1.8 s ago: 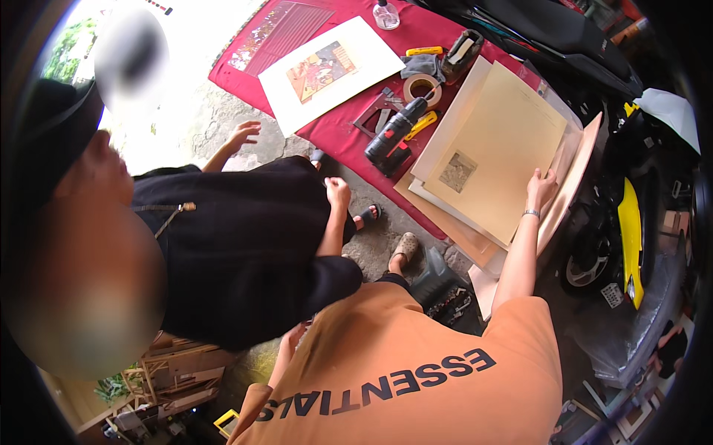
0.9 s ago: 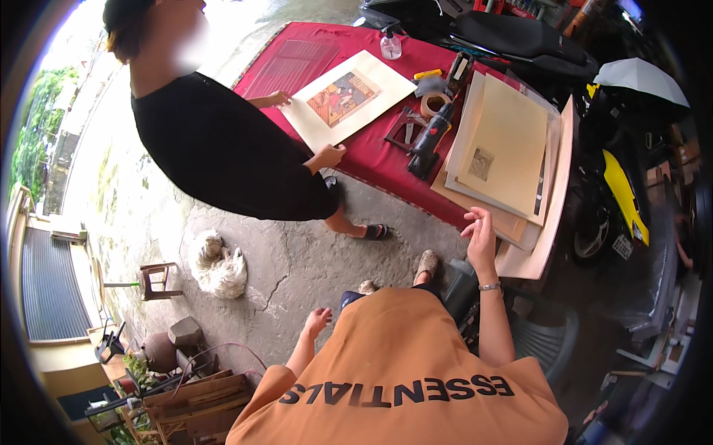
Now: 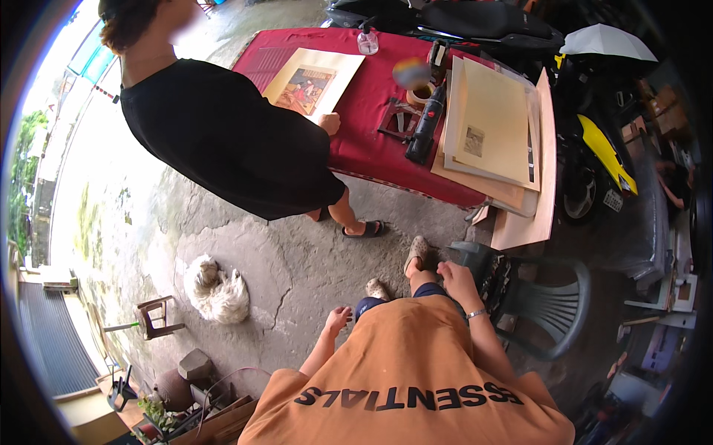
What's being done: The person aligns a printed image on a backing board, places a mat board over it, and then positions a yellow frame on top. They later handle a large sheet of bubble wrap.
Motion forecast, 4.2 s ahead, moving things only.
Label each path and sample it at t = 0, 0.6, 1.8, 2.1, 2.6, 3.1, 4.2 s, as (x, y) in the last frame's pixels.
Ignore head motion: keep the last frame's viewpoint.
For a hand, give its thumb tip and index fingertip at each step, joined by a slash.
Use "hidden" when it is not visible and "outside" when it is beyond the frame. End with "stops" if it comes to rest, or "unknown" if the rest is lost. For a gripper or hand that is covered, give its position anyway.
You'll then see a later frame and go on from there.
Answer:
plain cream backing sheet: (310, 92) (310, 92) (309, 84) (306, 80) (307, 80) (322, 52) (318, 34)
left hand: (349, 306)/(351, 309) (334, 265)/(336, 266) (299, 118)/(294, 123) (302, 134)/(297, 139) (283, 131)/(289, 137) (339, 103)/(336, 86) (352, 81)/(345, 78)
right hand: (441, 265)/(443, 272) (383, 127)/(365, 134) (322, 120)/(334, 129) (319, 117)/(326, 122) (350, 105)/(347, 107) (368, 76)/(353, 91) (352, 67)/(351, 73)

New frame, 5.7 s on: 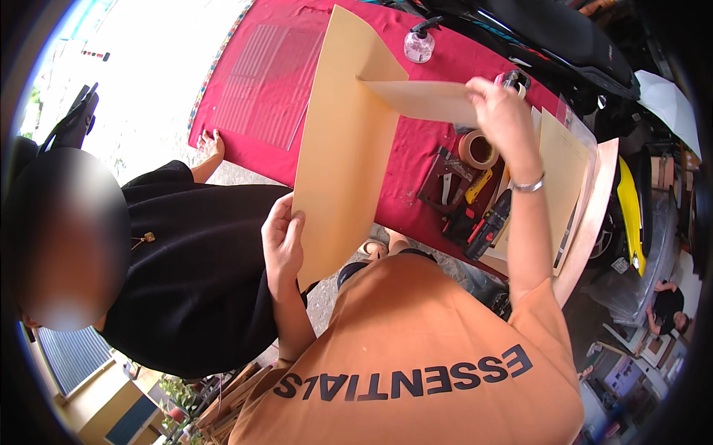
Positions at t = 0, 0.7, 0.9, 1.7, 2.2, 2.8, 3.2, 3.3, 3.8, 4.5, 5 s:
colorful Japanese art print: (429, 100) (462, 89) (465, 123) (448, 84) (414, 111) (393, 144) (391, 127) (393, 128) (405, 133) (416, 132) (411, 130)
plain cream backing sheet: (348, 150) (379, 125) (367, 132) (389, 151) (392, 174) (398, 175) (399, 170) (398, 168) stops
left hand: (301, 213)/(306, 194) (303, 226)/(304, 208) (305, 223)/(303, 209) (317, 217)/(318, 205) (394, 177)/(372, 152) (392, 162)/(372, 138) (389, 153)/(371, 132) stops
right hand: (473, 94)/(470, 89) (570, 104)/(556, 78) (509, 191)/(503, 160) (482, 67)/(495, 61) (394, 78)/(395, 71) (404, 170)/(398, 165) (420, 157)/(415, 145) (422, 156)/(420, 146) (433, 147)/(435, 145) (445, 136)/(449, 142) (443, 138)/(447, 145)

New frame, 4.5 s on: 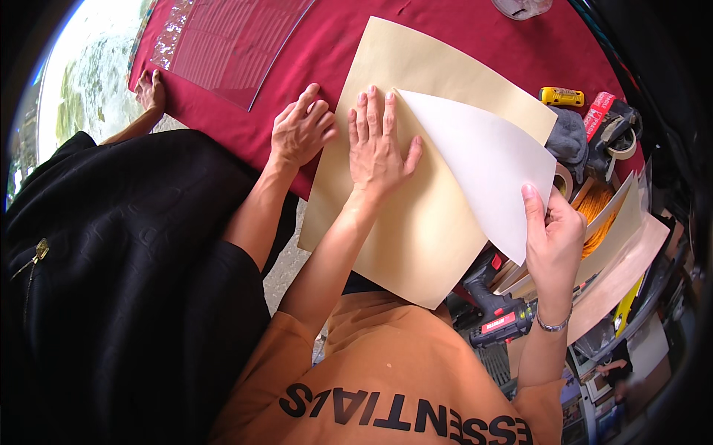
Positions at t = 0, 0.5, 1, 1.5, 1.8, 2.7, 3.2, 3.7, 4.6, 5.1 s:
colorful Japanese art print: (490, 167) (486, 167) (489, 167) (495, 166) (501, 164) (516, 162) (522, 163) (486, 179) (461, 188) (456, 192)
left hand: (416, 139)/(389, 93) (416, 139)/(393, 95) (416, 139)/(398, 96) (416, 139)/(399, 96) (415, 139)/(407, 98) (413, 139)/(426, 109) (417, 141)/(432, 111) (429, 141)/(436, 109) (413, 139)/(422, 116) (305, 102)/(325, 86)
right hand: (531, 186)/(528, 192) (529, 195)/(525, 199) (528, 198)/(527, 197) (537, 198)/(535, 200) (541, 196)/(538, 199) (566, 193)/(559, 202) (569, 198)/(562, 208) (514, 255)/(522, 230) (455, 288)/(472, 250) (433, 285)/(455, 247)

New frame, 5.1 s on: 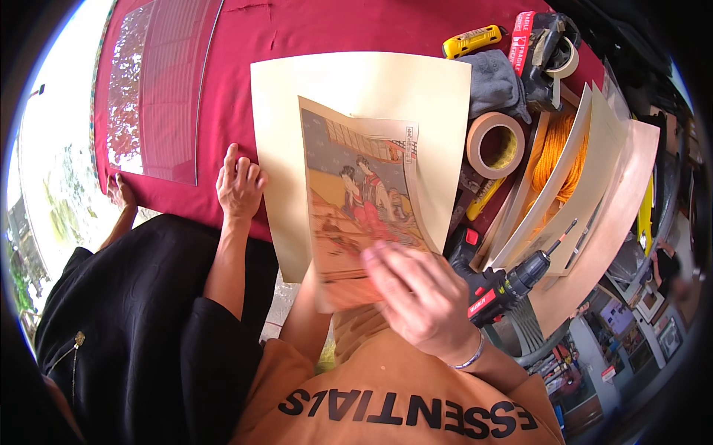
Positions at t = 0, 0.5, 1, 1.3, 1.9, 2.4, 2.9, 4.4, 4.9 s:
colorful Japanese art print: (362, 200) (352, 199) (352, 196) (349, 196) (358, 197) (352, 198) (356, 176) stops
left hand: (238, 160)/(248, 139) (230, 161)/(241, 143) (250, 206)/(259, 198) (333, 89)/(324, 69) (426, 110)/(432, 61) (419, 90)/(414, 46) (393, 67)/(383, 17) (402, 80)/(382, 26) (372, 85)/(365, 23)
right hand: (369, 294)/(379, 253) (408, 155)/(415, 162) (403, 134)/(402, 147) (403, 133)/(403, 147) (406, 127)/(405, 150) (401, 122)/(402, 138) (389, 96)/(394, 110) (392, 98)/(394, 115) (382, 99)/(388, 114)

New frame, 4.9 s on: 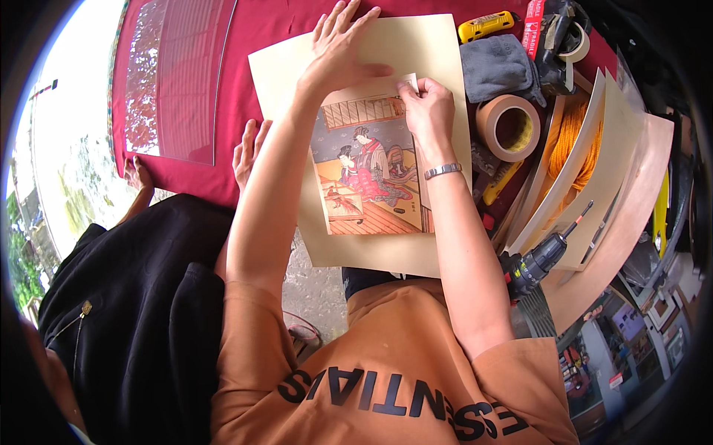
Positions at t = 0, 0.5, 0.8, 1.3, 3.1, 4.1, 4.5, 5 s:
colorful Japanese art print: (372, 159) (368, 159) (365, 157) (362, 157) (348, 167) (322, 194) (323, 216) (329, 310)
right hand: (399, 82)/(405, 97) (401, 83)/(408, 95) (397, 82)/(403, 92) (393, 87)/(399, 89) (389, 105)/(393, 99) (373, 80)/(380, 68) (382, 161)/(389, 160) (410, 282)/(419, 272)

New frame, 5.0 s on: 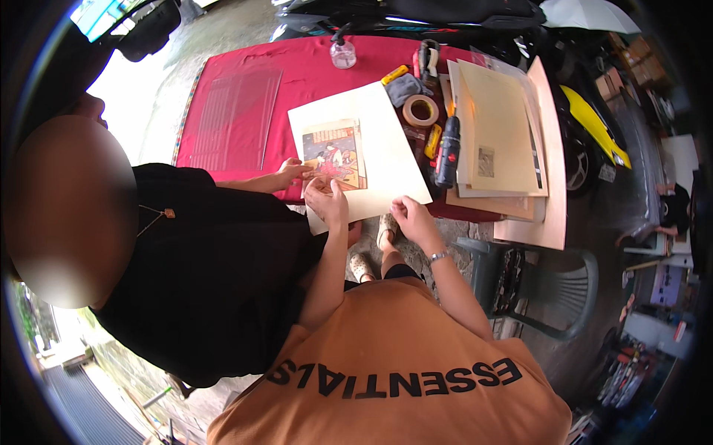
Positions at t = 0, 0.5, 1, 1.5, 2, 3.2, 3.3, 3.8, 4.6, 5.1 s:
plain cream backing sheet: (360, 156) (361, 171) (366, 165) (397, 169) (419, 168) (588, 226) (588, 233) (600, 325) outside outside
cream sheet with small dark illustration: (496, 126) (496, 126) (496, 126) (496, 129) (499, 128) (616, 307) (605, 333) (536, 408) outside outside
left hand: (335, 183)/(317, 180) (370, 213)/(360, 199) (393, 221)/(395, 205) (384, 215)/(382, 208) (359, 318)/(330, 318) (587, 251)/(581, 234) (576, 253)/(571, 239) (605, 359)/(612, 364) outside outside
right hand: (395, 207)/(400, 204) (467, 231)/(466, 233) (468, 165)/(491, 155) (456, 142)/(474, 128) (465, 123)/(470, 117) (651, 340)/(648, 346) (637, 369)/(634, 372) (543, 438)/(539, 439) outside outside

